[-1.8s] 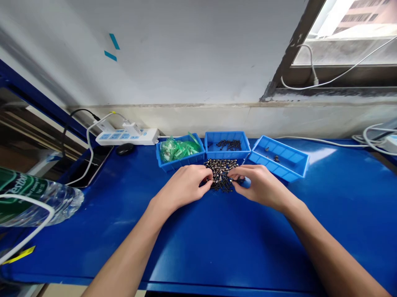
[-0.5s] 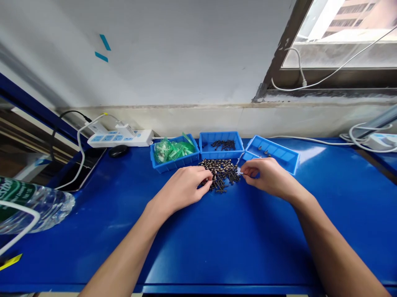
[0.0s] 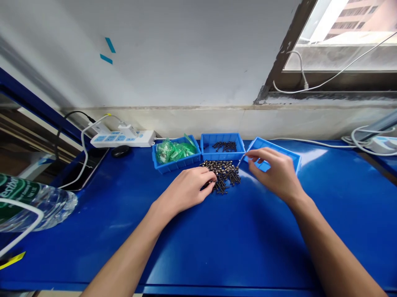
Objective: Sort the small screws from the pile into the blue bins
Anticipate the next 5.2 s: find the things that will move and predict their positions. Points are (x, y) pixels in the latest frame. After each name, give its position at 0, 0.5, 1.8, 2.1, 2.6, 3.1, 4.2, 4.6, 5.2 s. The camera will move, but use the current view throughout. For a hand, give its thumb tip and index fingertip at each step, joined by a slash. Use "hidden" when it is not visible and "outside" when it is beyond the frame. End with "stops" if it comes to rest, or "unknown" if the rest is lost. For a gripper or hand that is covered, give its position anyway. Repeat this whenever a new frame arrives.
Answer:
left hand: (212, 183)/(215, 185) (212, 183)/(214, 186) (209, 185)/(211, 188) (214, 177)/(217, 180) (220, 178)/(215, 175) (202, 193)/(197, 192) (214, 180)/(211, 177) (203, 189)/(208, 188) (202, 184)/(204, 188)
right hand: (252, 160)/(243, 158) (244, 171)/(235, 170) (228, 175)/(219, 174) (221, 184)/(218, 179) (217, 181)/(223, 179) (229, 168)/(231, 146) (220, 185)/(215, 181) (225, 169)/(224, 154) (229, 166)/(227, 155)

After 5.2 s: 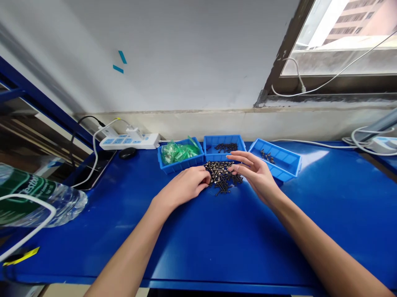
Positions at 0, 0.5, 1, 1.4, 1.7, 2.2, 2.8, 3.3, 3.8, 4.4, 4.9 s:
left hand: (205, 184)/(207, 188) (204, 182)/(204, 186) (211, 179)/(212, 181) (198, 167)/(209, 167) (194, 167)/(202, 171) (201, 187)/(208, 192) (211, 175)/(213, 177) (211, 180)/(213, 178) (204, 178)/(206, 181) (198, 177)/(205, 180) (199, 180)/(201, 184)
right hand: (231, 166)/(229, 155) (231, 166)/(228, 160) (219, 184)/(217, 180) (226, 166)/(225, 156) (233, 162)/(235, 144) (235, 161)/(234, 154) (223, 174)/(222, 169) (224, 173)/(223, 166) (231, 165)/(231, 153) (234, 164)/(233, 156) (230, 168)/(227, 162)

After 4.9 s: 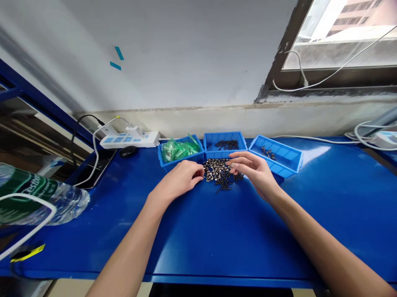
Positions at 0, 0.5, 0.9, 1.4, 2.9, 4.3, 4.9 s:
left hand: (200, 178)/(202, 181) (218, 177)/(208, 169) (221, 176)/(215, 173) (197, 174)/(200, 178) (198, 173)/(203, 175) (227, 173)/(216, 173) (198, 173)/(205, 170)
right hand: (231, 165)/(228, 159) (221, 181)/(219, 177) (225, 178)/(223, 175) (265, 148)/(259, 143) (261, 145)/(261, 138) (222, 176)/(222, 173) (260, 146)/(258, 143)

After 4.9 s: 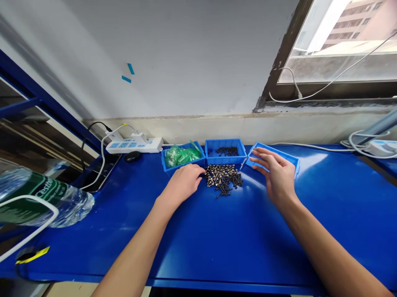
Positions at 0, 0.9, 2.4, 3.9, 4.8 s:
left hand: (199, 178)/(206, 175) (200, 178)/(203, 182) (202, 177)/(208, 177) (219, 178)/(220, 181) (203, 189)/(207, 192)
right hand: (258, 153)/(256, 150) (232, 166)/(231, 166) (259, 151)/(259, 146) (221, 183)/(219, 178) (261, 149)/(262, 148)

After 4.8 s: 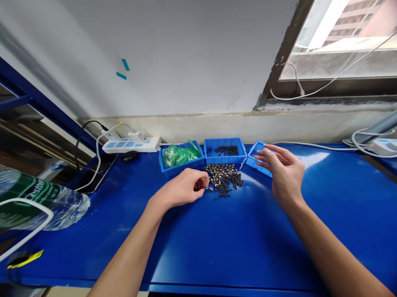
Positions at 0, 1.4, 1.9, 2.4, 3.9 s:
left hand: (202, 190)/(205, 193) (211, 191)/(212, 194) (218, 181)/(220, 182) (225, 182)/(219, 181) (216, 181)/(215, 184)
right hand: (262, 148)/(263, 147) (263, 152)/(259, 149) (231, 170)/(228, 169) (223, 184)/(221, 181) (234, 168)/(231, 167)

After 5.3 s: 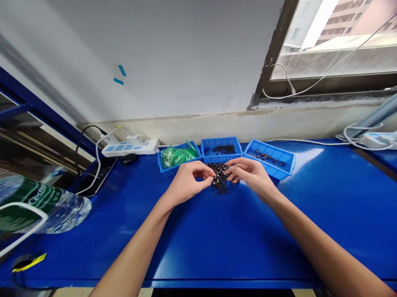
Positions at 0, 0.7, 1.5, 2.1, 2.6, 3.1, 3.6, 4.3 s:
left hand: (213, 178)/(216, 179) (219, 178)/(211, 174) (199, 179)/(207, 181) (216, 177)/(204, 169) (221, 178)/(208, 170) (205, 175)/(211, 171) (205, 173)/(211, 172) (212, 196)/(211, 198)
right hand: (227, 169)/(224, 167) (218, 181)/(218, 178) (248, 153)/(246, 146) (221, 177)/(219, 172) (219, 182)/(218, 181) (255, 147)/(260, 143) (239, 181)/(235, 178) (231, 159)/(235, 157)

